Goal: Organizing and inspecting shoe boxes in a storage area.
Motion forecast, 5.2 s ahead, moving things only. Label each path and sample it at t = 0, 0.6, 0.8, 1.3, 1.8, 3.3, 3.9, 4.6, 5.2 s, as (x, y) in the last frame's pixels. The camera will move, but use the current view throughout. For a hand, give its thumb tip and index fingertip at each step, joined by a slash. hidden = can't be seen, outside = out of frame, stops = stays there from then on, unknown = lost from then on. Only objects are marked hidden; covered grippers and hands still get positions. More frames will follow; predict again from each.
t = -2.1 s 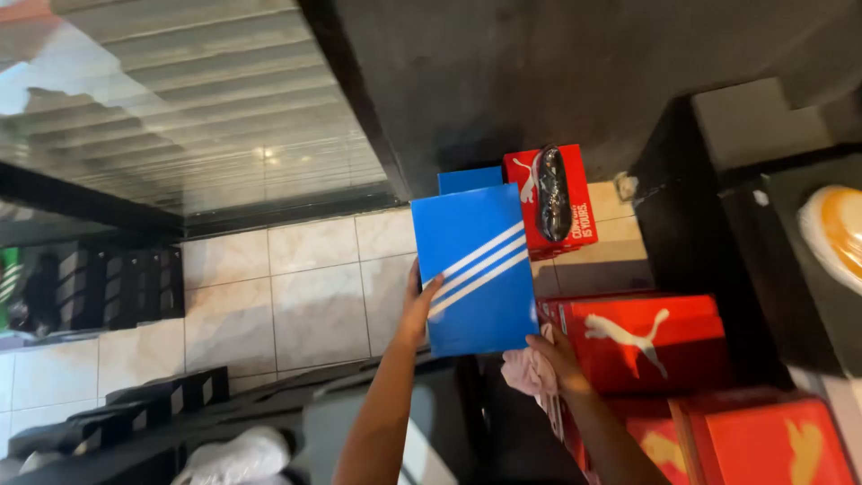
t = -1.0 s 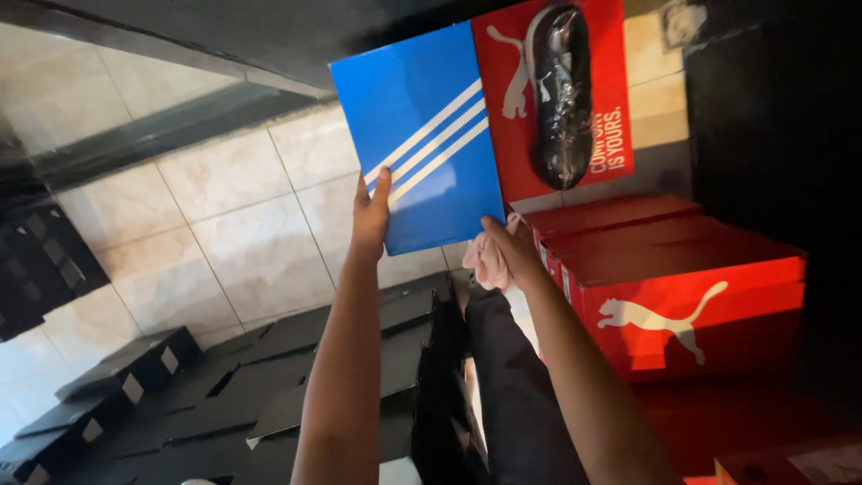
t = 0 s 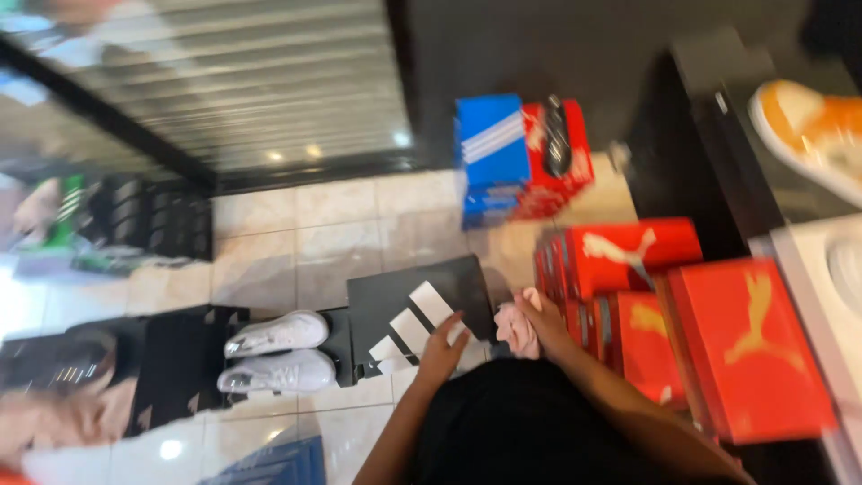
pink cleaning cloth: (517, 327) (357, 400) outside outside outside outside outside outside outside
left hand: (467, 333)/(462, 312) (386, 437)/(345, 421) outside outside outside outside outside outside outside
right hand: (518, 296)/(519, 298) (381, 407)/(357, 366) (371, 470)/(339, 448) outside outside outside outside outside outside

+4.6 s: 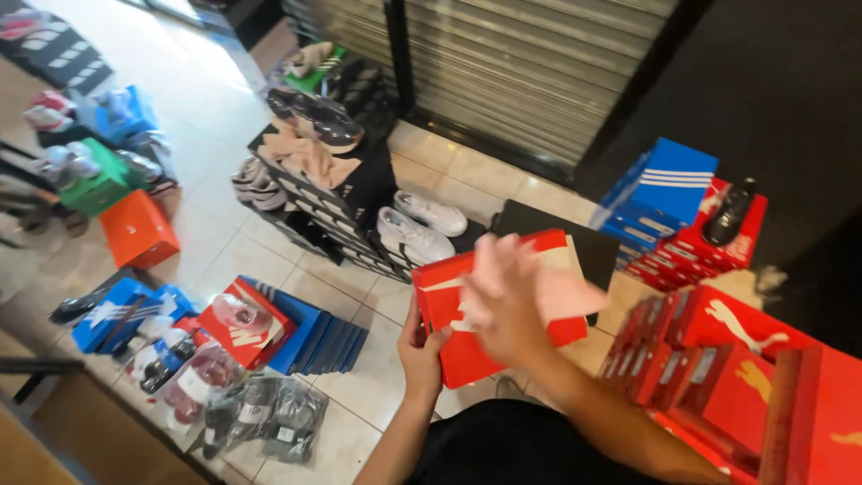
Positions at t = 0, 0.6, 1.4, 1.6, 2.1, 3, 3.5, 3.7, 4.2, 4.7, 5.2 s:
pink cleaning cloth: (539, 286) (616, 348) (681, 274) (755, 239) (733, 242) (715, 196) (680, 228) (720, 243) (815, 229) (778, 214) (737, 259)
red Nike shoe box: (496, 310) (516, 300) (658, 217) (652, 212) (679, 184) (622, 175) (637, 159) (655, 166) (662, 206) (662, 219) (648, 205)
left hand: (445, 336)/(420, 291) (462, 308)/(447, 271) (598, 236)/(604, 245) (595, 228)/(589, 242) (614, 223)/(599, 210) (589, 171)/(578, 186) (620, 175)/(556, 175) (619, 185)/(568, 176) (600, 201)/(587, 211) (607, 229)/(577, 231) (565, 210)/(555, 191)
right hand: (473, 313)/(461, 274) (542, 353)/(535, 316) (641, 293)/(647, 283) (724, 231)/(781, 216) (704, 243)/(714, 221) (718, 200)/(728, 175) (622, 238)/(694, 223) (688, 235)/(691, 234) (819, 224)/(819, 218) (743, 234)/(792, 207) (751, 229)/(723, 225)

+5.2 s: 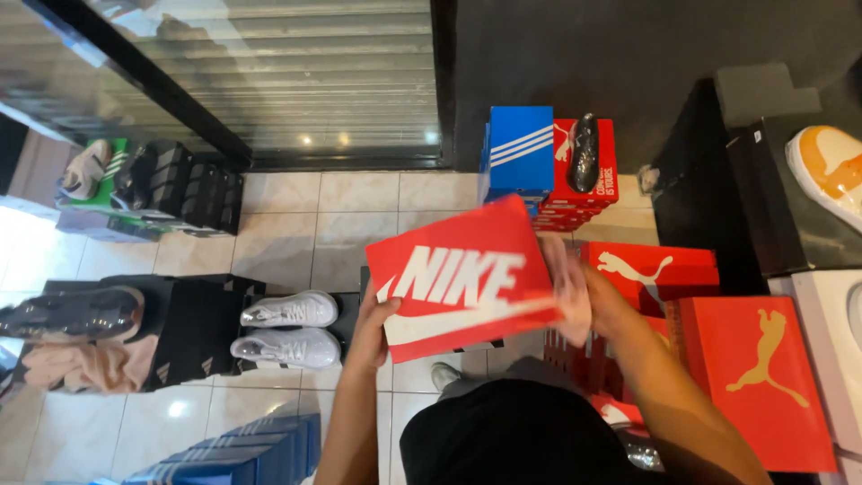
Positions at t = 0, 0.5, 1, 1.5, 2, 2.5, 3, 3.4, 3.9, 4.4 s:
pink cleaning cloth: (570, 290) (572, 300) (526, 227) (518, 227) (537, 229) outside outside outside outside outside
red Nike shoe box: (462, 279) (488, 219) (523, 142) (515, 141) (612, 168) stops
left hand: (395, 298)/(381, 267) (458, 179)/(457, 154) (503, 153)/(484, 154) (490, 157)/(479, 147) (510, 215)/(495, 196) outside outside outside outside outside
right hand: (567, 256)/(545, 248) (539, 235)/(549, 221) (548, 184)/(548, 199) (534, 180)/(536, 193) (546, 192)/(547, 190) outside outside outside outside outside

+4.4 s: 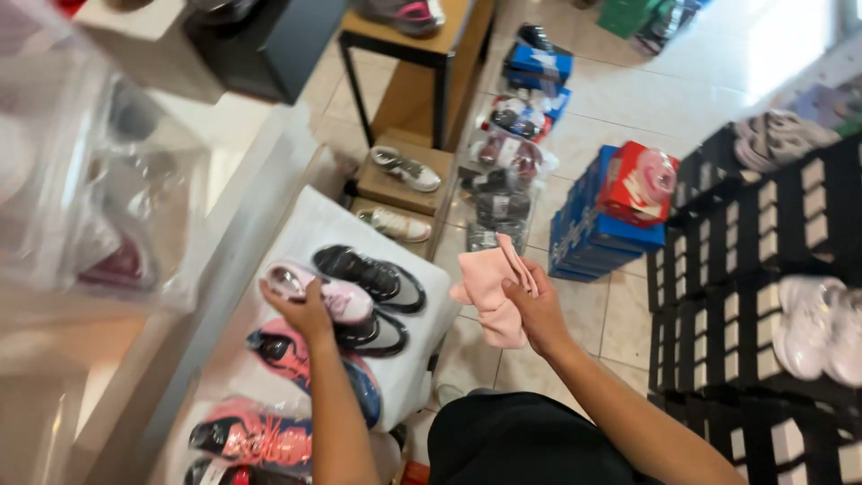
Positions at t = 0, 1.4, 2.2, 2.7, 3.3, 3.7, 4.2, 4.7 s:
pink cleaning cloth: (494, 290) outside outside outside outside outside outside outside
pale pink sneaker with dark swoosh: (321, 292) (858, 452) outside outside outside outside outside outside
left hand: (319, 277)/(266, 275) outside outside outside outside outside outside outside
right hand: (507, 281)/(516, 260) outside outside outside outside outside outside outside

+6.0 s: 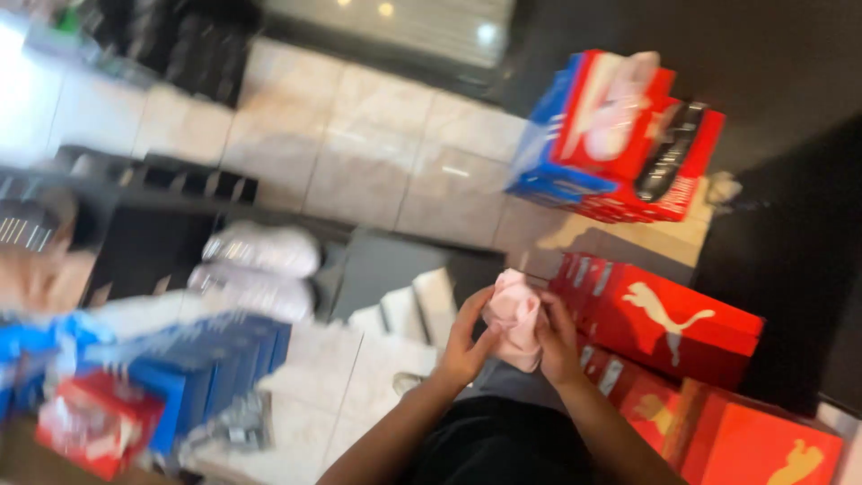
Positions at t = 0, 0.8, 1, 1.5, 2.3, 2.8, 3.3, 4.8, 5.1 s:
pink cleaning cloth: (515, 318) outside (149, 463) (76, 407) outside outside outside outside outside
pink sneaker with bright pink swoosh: (81, 424) (81, 424) (81, 424) (93, 410) outside outside outside outside outside
left hand: (497, 324)/(490, 289) outside (101, 456)/(100, 456) (106, 408)/(109, 417) outside outside outside outside outside
right hand: (533, 314)/(529, 292) outside (137, 463)/(136, 443) (65, 408)/(64, 392) outside outside outside outside outside

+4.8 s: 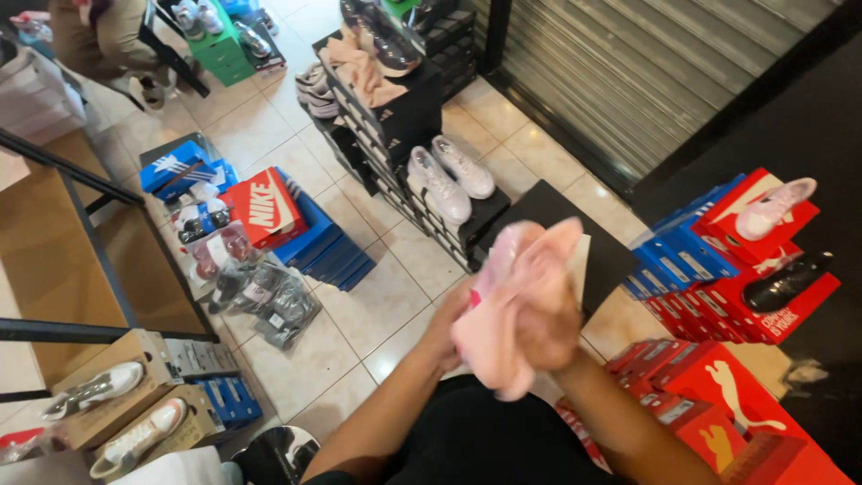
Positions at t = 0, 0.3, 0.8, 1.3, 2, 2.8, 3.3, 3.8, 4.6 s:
pink cleaning cloth: (512, 317) (451, 330) (362, 326) (387, 357) outside outside outside outside (286, 289)
pink sneaker with bright pink swoosh: (501, 269) (418, 269) (320, 318) (299, 394) outside outside outside outside hidden
left hand: (473, 294)/(490, 279) (421, 288)/(438, 280) (294, 330)/(321, 317) (340, 440)/(282, 448) outside outside outside outside (280, 321)/(272, 321)
right hand: (521, 306)/(513, 280) (455, 323)/(480, 277) (348, 318)/(343, 256) (398, 380)/(376, 369) outside outside outside outside (278, 292)/(281, 265)

